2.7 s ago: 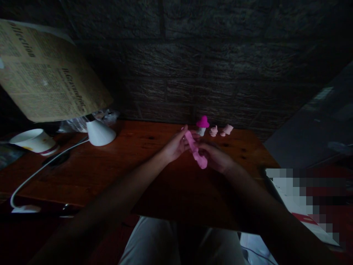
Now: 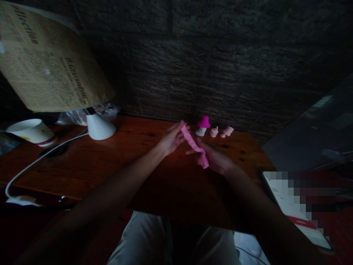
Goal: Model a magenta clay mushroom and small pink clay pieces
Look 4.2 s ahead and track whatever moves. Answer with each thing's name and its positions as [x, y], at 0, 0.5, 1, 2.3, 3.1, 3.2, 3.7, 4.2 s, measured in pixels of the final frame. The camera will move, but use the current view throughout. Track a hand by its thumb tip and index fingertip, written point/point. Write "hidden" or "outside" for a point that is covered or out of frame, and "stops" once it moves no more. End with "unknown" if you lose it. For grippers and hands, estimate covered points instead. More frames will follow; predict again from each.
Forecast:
long pink clay strip: [195, 146] [192, 147] [193, 145] [190, 132] [190, 126] [191, 126] [194, 126] [193, 128]
left hand: [185, 121]/[185, 125] [184, 120]/[186, 125] [190, 125]/[195, 129] [193, 132]/[192, 131] [194, 131]/[194, 130] [196, 133]/[196, 131] [200, 139]/[201, 130] [199, 137]/[202, 132]
right hand: [194, 138]/[188, 144] [191, 142]/[183, 155] [192, 138]/[187, 151] [198, 149]/[194, 138] [195, 141]/[200, 136] [196, 140]/[200, 133] [193, 144]/[194, 143] [190, 146]/[188, 146]

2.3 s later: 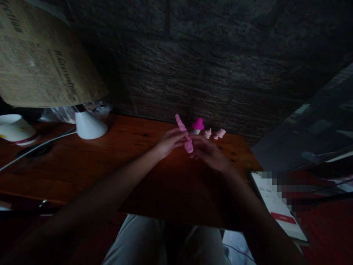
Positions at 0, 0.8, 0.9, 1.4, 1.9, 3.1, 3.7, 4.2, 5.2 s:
left hand: [188, 133]/[186, 132] [189, 132]/[188, 131] [190, 134]/[190, 132] [194, 141]/[195, 132] [193, 138]/[196, 133] [194, 140]/[198, 135] [192, 142]/[195, 139] [193, 144]/[197, 141] [195, 138]/[199, 141]
right hand: [192, 150]/[188, 139] [190, 142]/[194, 137] [190, 141]/[194, 134] [187, 145]/[188, 144] [184, 147]/[183, 147] [186, 148]/[182, 151] [193, 146]/[187, 151] [186, 150]/[180, 154] [182, 148]/[179, 153]

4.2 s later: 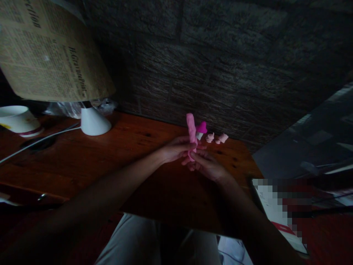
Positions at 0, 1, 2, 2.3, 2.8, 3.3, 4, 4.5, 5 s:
long pink clay strip: [192, 137] [190, 135] [188, 137] [189, 137] [188, 138] [187, 139] [189, 140] [189, 141] [190, 146]
left hand: [197, 147]/[200, 145] [199, 142]/[202, 145] [194, 137]/[201, 139] [194, 137]/[200, 141] [195, 137]/[200, 139] [196, 137]/[200, 142] [193, 135]/[200, 140] [192, 135]/[200, 140] [190, 129]/[199, 134]
right hand: [190, 153]/[184, 157] [185, 151]/[182, 155] [187, 149]/[184, 153] [193, 146]/[186, 154] [193, 146]/[188, 153] [191, 147]/[187, 153] [186, 150]/[182, 153] stops

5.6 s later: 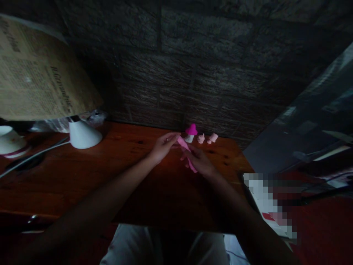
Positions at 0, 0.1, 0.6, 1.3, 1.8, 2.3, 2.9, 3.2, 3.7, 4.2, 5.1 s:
long pink clay strip: [187, 151] [186, 146] [194, 145] [194, 146] [194, 148] [195, 146] [199, 164] [196, 163] [196, 165] [196, 165] [193, 163]
left hand: [181, 137]/[182, 135] [181, 138]/[181, 137] [187, 145]/[185, 141] [188, 146]/[188, 144] [187, 146]/[187, 149] [188, 146]/[189, 140] [188, 145]/[188, 140] [188, 145]/[186, 145] [187, 149]/[187, 145] [187, 150]/[186, 145] [187, 141]/[192, 141]
right hand: [181, 149]/[178, 149] [181, 150]/[179, 147] [190, 148]/[187, 144] [191, 148]/[187, 145] [189, 150]/[186, 145] [190, 148]/[186, 143] [188, 146]/[184, 146] [187, 147]/[185, 147] [186, 147]/[183, 149] [186, 147]/[183, 149] [187, 147]/[185, 147]

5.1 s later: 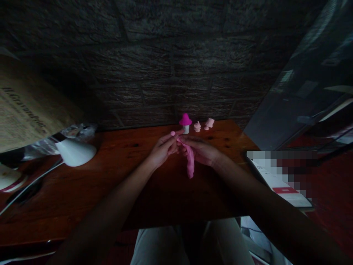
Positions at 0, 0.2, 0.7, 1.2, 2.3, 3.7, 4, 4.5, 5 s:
long pink clay strip: [190, 155] [189, 156] [191, 156] [192, 155] [198, 152] [195, 152] [198, 157] stops
small pink clay bit: hidden hidden hidden hidden [164, 132] hidden [162, 131] [179, 138] [176, 137]
left hand: [178, 134]/[185, 132] [178, 135]/[184, 134] [178, 134]/[181, 134] [175, 131]/[179, 131] [171, 128]/[176, 134] [173, 130]/[171, 131] [164, 125]/[169, 129] [178, 134]/[181, 136] [177, 133]/[176, 142]

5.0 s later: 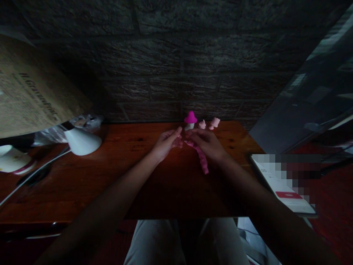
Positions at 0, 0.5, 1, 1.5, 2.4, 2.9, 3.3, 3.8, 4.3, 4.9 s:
long pink clay strip: [201, 155] [201, 155] [201, 156] [191, 156] [173, 156] stops
left hand: [183, 129]/[181, 139] [184, 136]/[186, 130] [186, 136]/[187, 130] [182, 127]/[177, 136] [182, 127]/[186, 136] [186, 132]/[188, 134] [186, 129]/[185, 139] [187, 133]/[189, 135] [186, 132]/[188, 137] [186, 135]/[188, 134]

